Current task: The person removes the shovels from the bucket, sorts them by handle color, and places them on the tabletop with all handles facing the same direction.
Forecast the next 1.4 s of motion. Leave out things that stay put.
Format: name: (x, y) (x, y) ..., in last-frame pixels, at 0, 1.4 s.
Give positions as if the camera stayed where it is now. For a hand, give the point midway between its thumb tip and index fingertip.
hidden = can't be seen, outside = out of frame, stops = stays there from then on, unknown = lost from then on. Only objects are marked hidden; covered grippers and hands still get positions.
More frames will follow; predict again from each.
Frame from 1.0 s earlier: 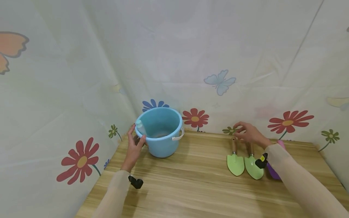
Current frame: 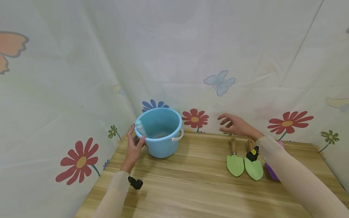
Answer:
right hand: (214, 124) (192, 111)

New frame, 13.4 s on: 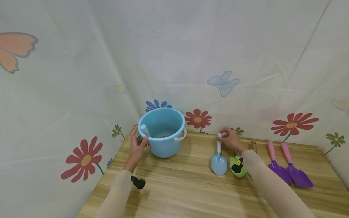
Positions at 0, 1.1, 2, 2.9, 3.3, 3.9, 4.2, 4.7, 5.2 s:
right hand: (214, 135) (213, 140) (213, 139) (213, 138) (214, 135) (212, 132) (210, 131) (206, 129) (200, 121)

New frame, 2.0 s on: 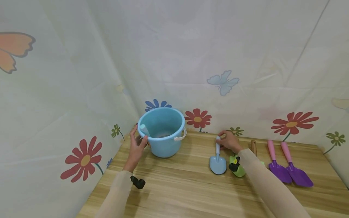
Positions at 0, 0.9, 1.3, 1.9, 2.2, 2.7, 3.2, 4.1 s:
right hand: (213, 138) (213, 138) (213, 135) (212, 132) (210, 130) (206, 128) (199, 121) (176, 113)

